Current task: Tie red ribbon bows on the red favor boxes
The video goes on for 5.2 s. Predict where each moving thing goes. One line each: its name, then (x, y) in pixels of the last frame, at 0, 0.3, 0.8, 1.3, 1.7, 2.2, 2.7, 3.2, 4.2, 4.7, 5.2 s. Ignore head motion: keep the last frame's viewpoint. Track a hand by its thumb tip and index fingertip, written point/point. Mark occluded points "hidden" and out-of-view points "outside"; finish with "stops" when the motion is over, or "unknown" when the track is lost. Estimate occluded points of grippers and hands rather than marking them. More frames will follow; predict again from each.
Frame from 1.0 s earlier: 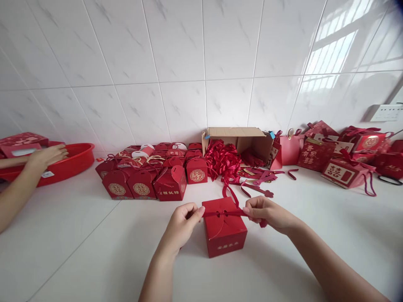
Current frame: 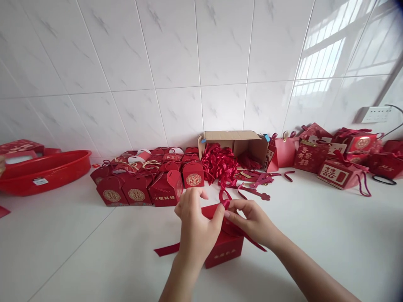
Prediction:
red favor box with gold lettering: (225, 239) (221, 239) (222, 247) (217, 249) (219, 252) (222, 250) (222, 248) (221, 248) (221, 256) (224, 257) (220, 257)
red satin ribbon: (225, 206) (222, 209) (217, 214) (218, 210) (217, 210) (215, 213) (218, 214) (217, 218) (219, 230) (219, 233) (220, 243)
left hand: (216, 205)/(208, 202) (206, 214)/(199, 216) (202, 218)/(202, 223) (205, 192)/(209, 189) (210, 214)/(208, 223) (211, 219)/(212, 219) (212, 219)/(208, 224) (214, 214)/(210, 217) (212, 229)/(221, 228) (212, 231)/(222, 233) (208, 220)/(215, 226)
right hand: (225, 210)/(223, 215) (223, 209)/(221, 218) (220, 215)/(220, 223) (215, 217)/(220, 235) (217, 216)/(224, 214) (221, 218)/(215, 216) (219, 220)/(218, 223) (219, 216)/(218, 233) (236, 237)/(228, 234) (224, 222)/(217, 228) (232, 237)/(210, 258)

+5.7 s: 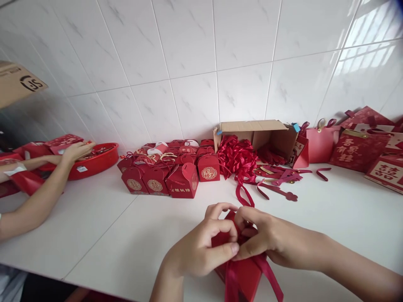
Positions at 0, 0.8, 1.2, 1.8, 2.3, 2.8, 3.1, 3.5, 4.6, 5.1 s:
red favor box with gold lettering: (239, 262) (240, 270) (236, 268) (247, 266) (248, 265) (245, 264) (241, 268) (237, 262) (235, 268) (224, 277)
red satin ribbon: (241, 254) (241, 256) (243, 251) (241, 239) (241, 239) (240, 239) (238, 241) (238, 235) (240, 233) (239, 242)
left hand: (233, 247)/(231, 250) (236, 245)/(230, 249) (231, 229)/(220, 234) (240, 229)/(230, 237) (242, 231)/(228, 233) (244, 233)/(228, 234) (243, 238)/(224, 236) (246, 245)/(234, 231) (240, 220)/(232, 232) (232, 216)/(243, 219)
right hand: (246, 247)/(228, 267) (245, 259)/(232, 267) (249, 256)/(235, 270) (247, 235)/(245, 228) (250, 231)/(248, 232) (252, 228)/(254, 226) (255, 226)/(259, 223) (255, 222)/(250, 215) (261, 217)/(263, 225) (242, 244)/(242, 247)

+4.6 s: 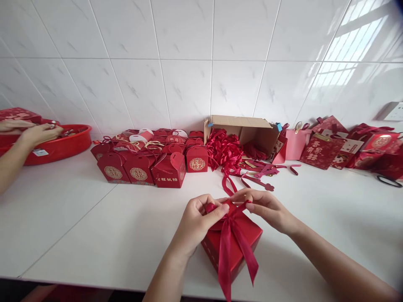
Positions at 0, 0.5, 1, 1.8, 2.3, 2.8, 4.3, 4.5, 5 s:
red favor box with gold lettering: (231, 241) (225, 247) (221, 248) (225, 245) (232, 242) (226, 256) (347, 178) stops
red satin ribbon: (229, 216) (228, 224) (227, 229) (228, 226) (229, 226) (228, 227) hidden (365, 168) hidden
left hand: (228, 206)/(220, 216) (222, 202)/(231, 205) (225, 196)/(218, 219) (206, 187)/(212, 215) (207, 186)/(212, 215) (187, 179)/(195, 182) (165, 180)/(175, 185) (152, 180)/(162, 184) (117, 189)/(119, 190)
right hand: (247, 203)/(248, 210) (229, 227)/(229, 229) (231, 232)/(233, 234) (250, 219)/(249, 214) (256, 194)/(239, 196) (248, 223)/(239, 212) unknown

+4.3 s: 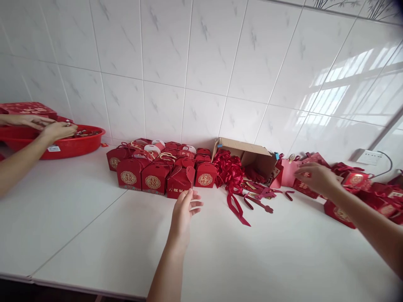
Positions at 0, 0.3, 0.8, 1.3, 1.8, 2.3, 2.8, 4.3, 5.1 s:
red favor box with cord handle: (180, 180) (180, 180) (180, 185) (195, 217) (203, 214) (203, 217) (208, 228) (214, 229) (215, 228)
red satin ribbon: (236, 206) (236, 206) (236, 206) (236, 206) (237, 207) (295, 150) (270, 215) (248, 224) (249, 224)
left hand: (192, 188)/(196, 194) (181, 187)/(185, 192) (150, 191)/(148, 193) (173, 189)/(167, 190) (212, 226)/(200, 232) (210, 210)/(196, 195) (201, 221)/(209, 203) (211, 208)/(215, 211) (212, 210)/(215, 213)

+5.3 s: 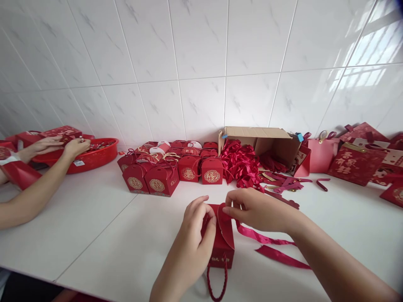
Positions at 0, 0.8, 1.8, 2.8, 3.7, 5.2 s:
red favor box with cord handle: (218, 237) (214, 237) (226, 241) (234, 243) (236, 242) (234, 239)
red satin ribbon: (258, 236) (264, 194) (247, 235) (255, 234) (256, 234) (263, 233)
left hand: (211, 217)/(215, 222) (202, 218)/(200, 211) (205, 208)/(204, 207) (210, 212)/(209, 225) (211, 221)/(207, 211) (216, 224)/(204, 235)
right hand: (226, 208)/(235, 216) (311, 159)/(309, 163) (219, 210)/(219, 219) (227, 205)/(223, 214) unknown

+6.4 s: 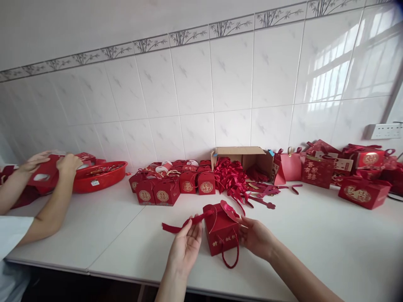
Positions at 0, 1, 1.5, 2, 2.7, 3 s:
red favor box with cord handle: (222, 228) (225, 247) (224, 250) (225, 251) stops
red satin ribbon: (211, 215) (220, 221) (222, 223) stops
left hand: (192, 223)/(192, 216) (183, 218)/(185, 209) (193, 195)/(197, 193) (198, 174)/(199, 169) (201, 165)/(207, 162) (204, 165)/(210, 163)
right hand: (239, 217)/(237, 219) (248, 205)/(248, 205) (250, 189)/(251, 193) (246, 170)/(247, 179) (243, 161)/(241, 172) (243, 159)/(243, 171)

